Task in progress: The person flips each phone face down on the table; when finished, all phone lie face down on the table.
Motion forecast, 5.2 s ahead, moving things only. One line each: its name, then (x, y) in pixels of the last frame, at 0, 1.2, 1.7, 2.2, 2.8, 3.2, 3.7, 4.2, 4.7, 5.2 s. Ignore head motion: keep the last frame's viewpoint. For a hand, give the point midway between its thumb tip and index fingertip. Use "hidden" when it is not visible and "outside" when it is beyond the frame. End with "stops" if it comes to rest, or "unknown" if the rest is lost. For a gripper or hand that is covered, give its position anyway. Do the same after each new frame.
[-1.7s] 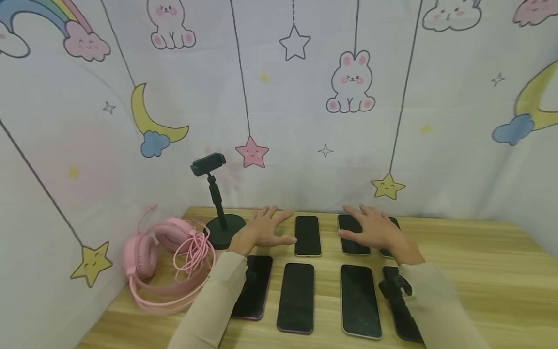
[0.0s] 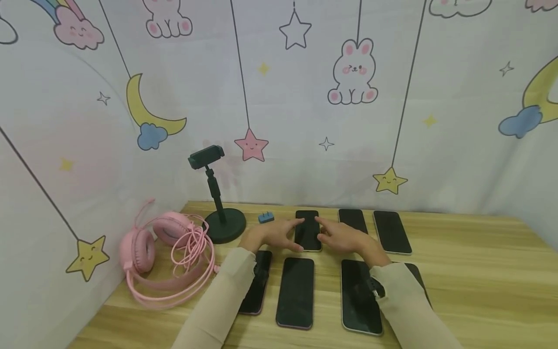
left hand: (300, 232) (304, 230) (307, 227) (309, 223) (306, 218) (303, 220) (299, 223) (296, 225) (296, 227) (298, 233)
right hand: (311, 225) (315, 218) (316, 213) (314, 209) (309, 214) (307, 225) (306, 229) (309, 228) stops

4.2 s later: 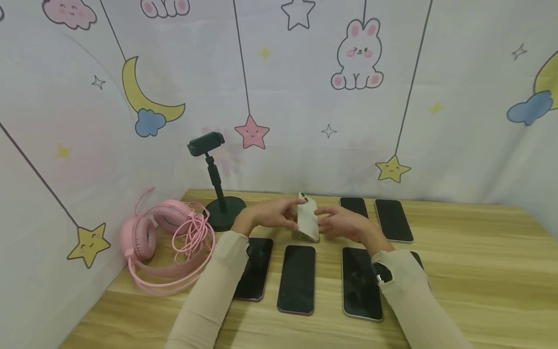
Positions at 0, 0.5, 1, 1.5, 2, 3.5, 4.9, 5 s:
left hand: (297, 215) (298, 217) (299, 222) (299, 223) (312, 225) (342, 225) (350, 217) (352, 215)
right hand: (311, 217) (312, 217) (314, 216) (314, 218) (329, 215) (358, 212) (358, 204) (356, 205)

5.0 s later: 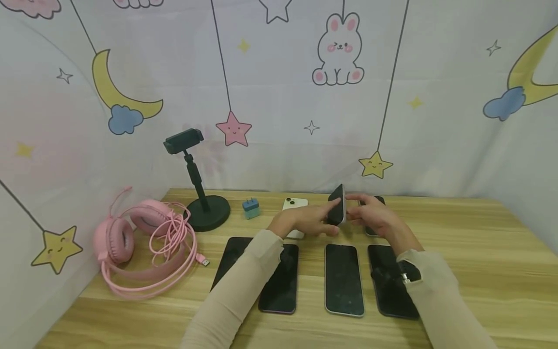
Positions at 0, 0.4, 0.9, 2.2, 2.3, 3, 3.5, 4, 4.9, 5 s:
lavender-backed smartphone: (337, 206) (338, 207) (335, 210) (336, 215) stops
left hand: (335, 213) (337, 208) (334, 204) (326, 217) (327, 218) (328, 223) (335, 224) (352, 225) (366, 221) (367, 222)
right hand: (340, 202) (335, 204) (332, 208) (337, 214) (338, 214) (342, 214) (352, 211) (368, 210) (379, 212) (378, 212)

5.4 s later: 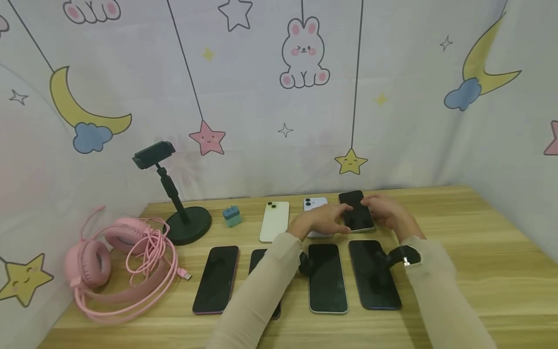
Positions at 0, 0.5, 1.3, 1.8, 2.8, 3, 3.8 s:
pale blue-backed smartphone: (357, 211) (353, 208) (348, 206) (346, 207) (344, 211) (349, 213) (354, 216)
left hand: (346, 218) (346, 208) (345, 206) (343, 206) (336, 211) (339, 214) (342, 216)
right hand: (355, 202) (357, 192) (345, 198) (342, 200) (345, 204) (350, 204) (356, 206)

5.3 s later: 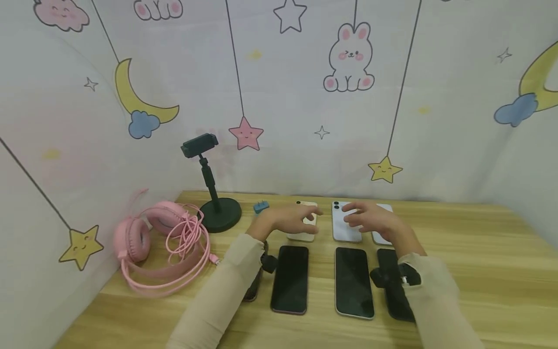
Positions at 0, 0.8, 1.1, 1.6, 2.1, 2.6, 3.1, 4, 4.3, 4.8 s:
pink-purple smartphone: (248, 271) (248, 271) (248, 271) (248, 271) (248, 271) (245, 268) (242, 265) (243, 261) (242, 259) (232, 258)
left hand: (315, 221) (266, 228) (249, 237) (243, 244) (243, 249) (246, 250) (254, 242) (257, 231) (253, 228) (240, 229)
right hand: (336, 214) (290, 220) (276, 226) (260, 237) (258, 244) (258, 242) (257, 231) (255, 229) (253, 232) (249, 240)

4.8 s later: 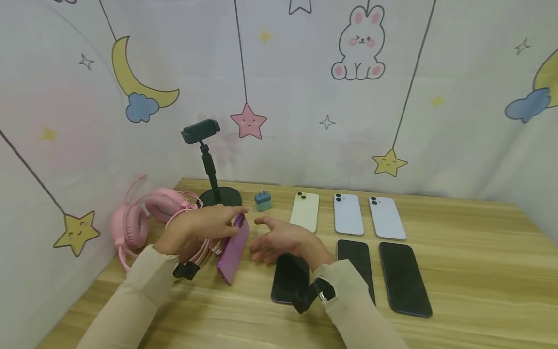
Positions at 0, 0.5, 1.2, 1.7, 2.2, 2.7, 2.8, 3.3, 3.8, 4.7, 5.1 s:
pink-purple smartphone: (233, 249) (233, 249) (235, 251) (240, 256) stops
dark purple-edged smartphone: (290, 272) (290, 272) (290, 272) (290, 272) (290, 272) (290, 272) (290, 272) (290, 272) (290, 272) (298, 268) (301, 264)
left hand: (241, 220) (239, 221) (241, 230) (243, 238) (244, 241) (252, 240) (254, 240) (264, 242) (277, 245) (292, 248) (296, 245)
right hand: (250, 231) (250, 231) (252, 231) (255, 235) (255, 236) (263, 236) (268, 234) (287, 235) (303, 240) (304, 231) (306, 226)

